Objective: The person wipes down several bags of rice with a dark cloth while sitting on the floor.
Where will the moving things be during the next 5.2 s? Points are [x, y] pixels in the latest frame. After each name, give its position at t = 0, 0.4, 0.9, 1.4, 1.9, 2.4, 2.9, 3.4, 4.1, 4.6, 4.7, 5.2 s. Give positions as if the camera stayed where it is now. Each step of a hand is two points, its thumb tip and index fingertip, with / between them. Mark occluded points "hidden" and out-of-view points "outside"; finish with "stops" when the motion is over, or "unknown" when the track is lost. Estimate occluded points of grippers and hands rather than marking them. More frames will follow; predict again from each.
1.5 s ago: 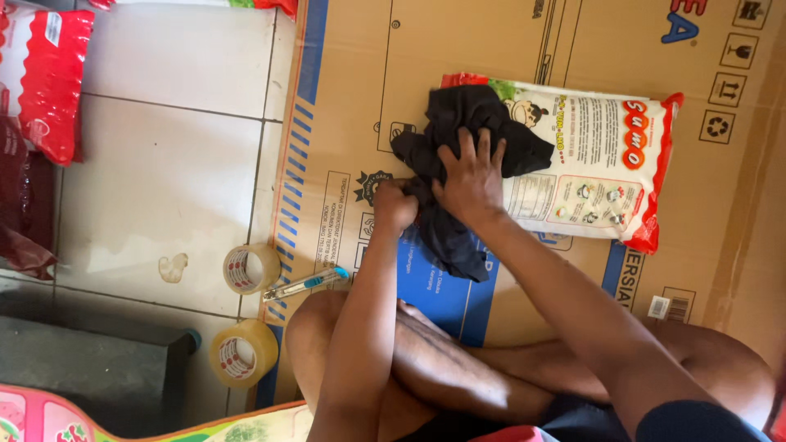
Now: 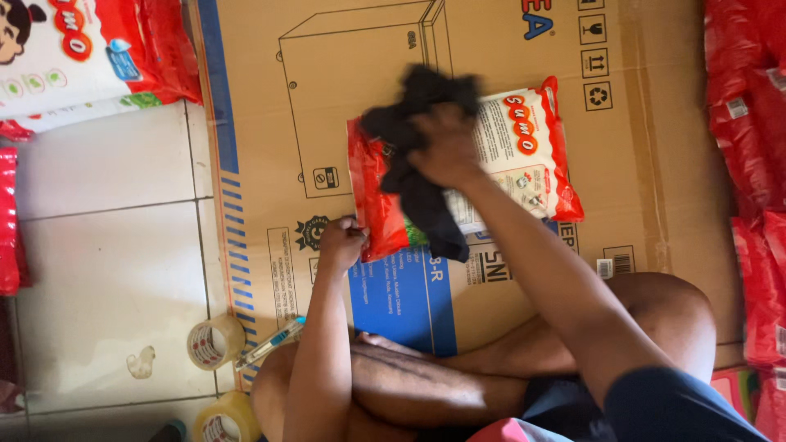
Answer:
red and white Sumo rice bag: [473, 169] [465, 178] [452, 151] [452, 139] [442, 157] [448, 152] [453, 148] [450, 159] [450, 152] [447, 155] [450, 158] [429, 164]
black cloth: [420, 145] [525, 224] [499, 77] [401, 177] [409, 81] [486, 192] [460, 206] [465, 242] [501, 241] [579, 225] [544, 230] [470, 193]
left hand: [374, 237]/[371, 238] [400, 267]/[397, 259] [390, 236]/[399, 234] [394, 245]/[384, 248] [400, 257]/[391, 253] [405, 263]/[396, 253] [407, 277]/[395, 250] [402, 277]/[396, 259] [421, 270]/[406, 249] [414, 276]/[410, 254] [409, 280]/[409, 257] [390, 273]/[364, 248]
right hand: [413, 161]/[416, 124] [508, 223]/[545, 198] [463, 94]/[476, 58] [402, 230]/[386, 192] [377, 114]/[382, 64] [462, 255]/[472, 221] [411, 267]/[411, 229] [488, 283]/[474, 269] [455, 279]/[450, 260] [614, 244]/[607, 221] [572, 256]/[566, 227] [434, 211]/[470, 157]

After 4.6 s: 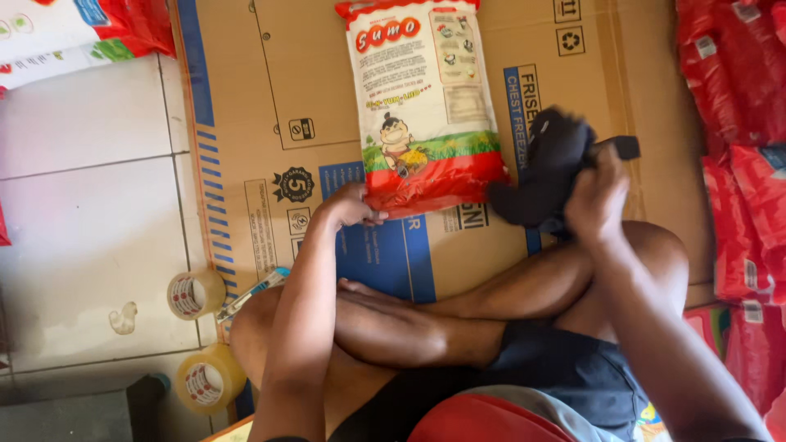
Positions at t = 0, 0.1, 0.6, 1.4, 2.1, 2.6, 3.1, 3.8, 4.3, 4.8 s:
red and white Sumo rice bag: [422, 106] [426, 108] [404, 113] [421, 116] [422, 113] [431, 106] [420, 112] [406, 133] [406, 111] [416, 115]
black cloth: [553, 169] [518, 174] [443, 137] [469, 199] [484, 162] [477, 46] [523, 196] [462, 75] [472, 157] [545, 169]
left hand: [393, 227]/[390, 208] [388, 231]/[389, 211] [367, 221]/[343, 199] [395, 131]/[372, 108] [427, 144]/[401, 108] [432, 138]/[395, 106] [406, 155]/[374, 131] [385, 197]/[360, 189] stops
right hand: [586, 186]/[579, 163] [545, 198]/[538, 169] [409, 156]/[441, 100] [459, 224]/[466, 198] [447, 136]/[476, 113] [449, 28]/[461, 13] [501, 185]/[521, 201] [429, 45]/[465, 8] [452, 134]/[476, 125] [525, 167]/[554, 140]

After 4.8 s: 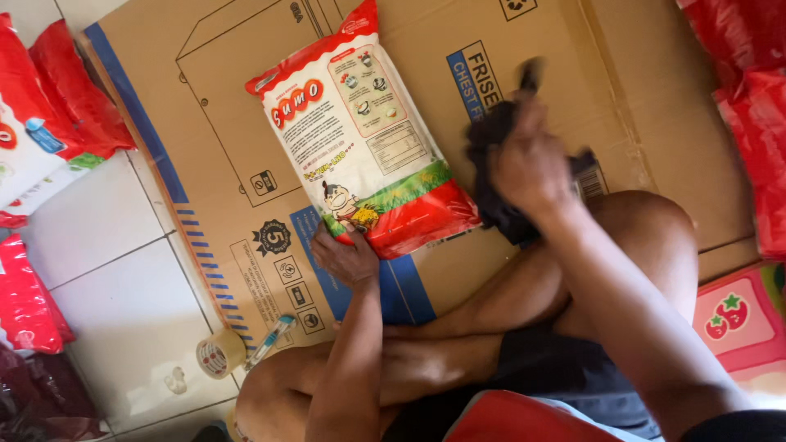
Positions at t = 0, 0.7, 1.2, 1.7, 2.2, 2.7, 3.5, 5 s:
red and white Sumo rice bag: [360, 138] [361, 145] [355, 147] [357, 144] [346, 146] [338, 160] [358, 154] [366, 140]
black cloth: [510, 160] [545, 195] [531, 205] [531, 201] [428, 189] [357, 127] [358, 60] [326, 180]
left hand: [348, 233]/[324, 229] [349, 230]/[325, 227] [352, 231]/[326, 229] [349, 230]/[325, 228] [351, 233]/[327, 231] [347, 234]/[325, 230] [347, 234]/[328, 232] [355, 270]/[352, 268]
right hand: [488, 162]/[512, 124] [480, 227]/[475, 192] [466, 232]/[468, 234] [491, 215]/[485, 216] [453, 207]/[488, 134] [326, 161]/[315, 98] [304, 54]/[329, 12] [331, 245]/[301, 213]

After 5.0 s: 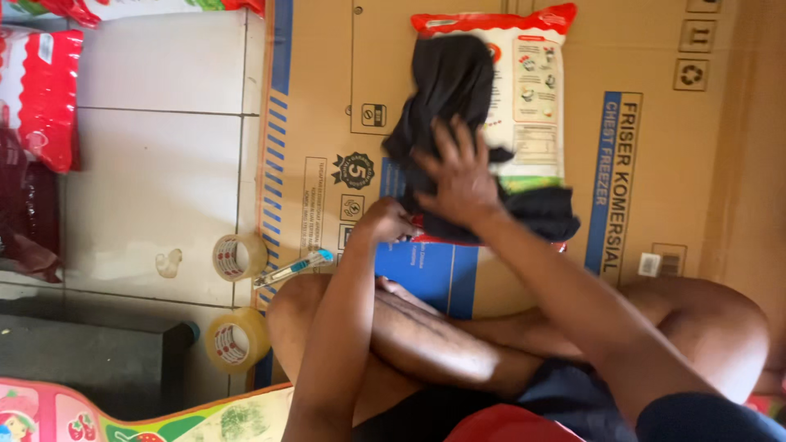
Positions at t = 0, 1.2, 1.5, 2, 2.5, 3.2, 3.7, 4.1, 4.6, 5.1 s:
red and white Sumo rice bag: [501, 125] [487, 129] [490, 136] [486, 134] [489, 131] [485, 131] [488, 136] [499, 139] [493, 141] [487, 132]
black cloth: [457, 141] [542, 187] [595, 237] [587, 165] [644, 189] [583, 212] [499, 144] [447, 84] [509, 68] [514, 180]
left hand: [421, 239]/[415, 236] [419, 247]/[414, 236] [417, 248]/[416, 236] [432, 236]/[421, 218] [433, 226]/[424, 218] [426, 233]/[419, 223] [428, 236]/[417, 225] [429, 232]/[417, 228] [427, 232]/[414, 226] [421, 233]/[411, 216]
right hand: [423, 204]/[415, 160] [506, 239]/[521, 193] [589, 274]/[590, 243] [572, 208]/[564, 167] [642, 226]/[647, 185] [533, 273]/[555, 220] [473, 143]/[514, 81] [416, 68]/[443, 14] [515, 23]/[532, 5] [535, 182]/[570, 151]

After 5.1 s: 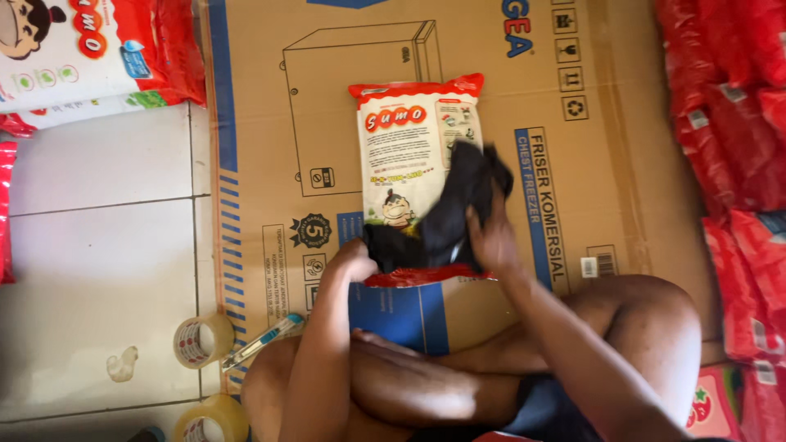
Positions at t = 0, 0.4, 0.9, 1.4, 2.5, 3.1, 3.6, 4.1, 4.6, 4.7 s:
black cloth: [452, 215] [435, 243] [423, 139] [407, 253] [420, 149] [452, 142] [481, 274] [415, 271] [479, 273] [445, 275]
left hand: [380, 279]/[368, 264] [387, 274]/[379, 267] [387, 283]/[373, 272] [365, 291]/[359, 287] [364, 295]/[364, 295] [368, 298]/[367, 295] [378, 294]/[369, 293] [379, 299]/[374, 290] [375, 298]/[375, 291] [373, 302]/[376, 294]
right hand: [470, 214]/[492, 183] [424, 267]/[434, 215] [387, 127]/[405, 88] [411, 287]/[392, 261] [375, 135]/[391, 95] [415, 108]/[427, 79] [470, 266]/[498, 229] [423, 300]/[401, 289] [482, 302]/[469, 297] [449, 307]/[433, 302]

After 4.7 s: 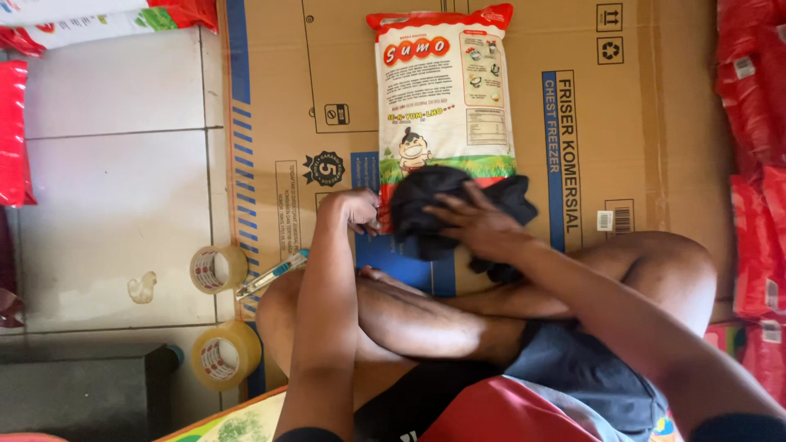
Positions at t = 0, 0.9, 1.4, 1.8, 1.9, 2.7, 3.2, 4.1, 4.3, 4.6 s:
black cloth: [457, 215] [467, 109] [406, 92] [481, 190] [490, 197] [410, 82] [460, 64] [477, 72] [471, 114] [480, 202]
left hand: [383, 239]/[386, 232] [399, 216]/[386, 214] [385, 230]/[377, 219] [370, 204]/[369, 199] [380, 206]/[375, 197] [397, 211]/[380, 212] [399, 209]/[384, 202] [398, 214]/[384, 210] [399, 212]/[384, 205] [393, 209]/[382, 204]
right hand: [458, 247]/[443, 242] [425, 103]/[453, 48] [371, 126]/[377, 98] [458, 213]/[471, 169] [455, 216]/[475, 174] [368, 80]/[370, 39] [422, 25]/[452, 16] [468, 24]/[493, 2] [481, 80]/[511, 56] [480, 195]/[516, 164]

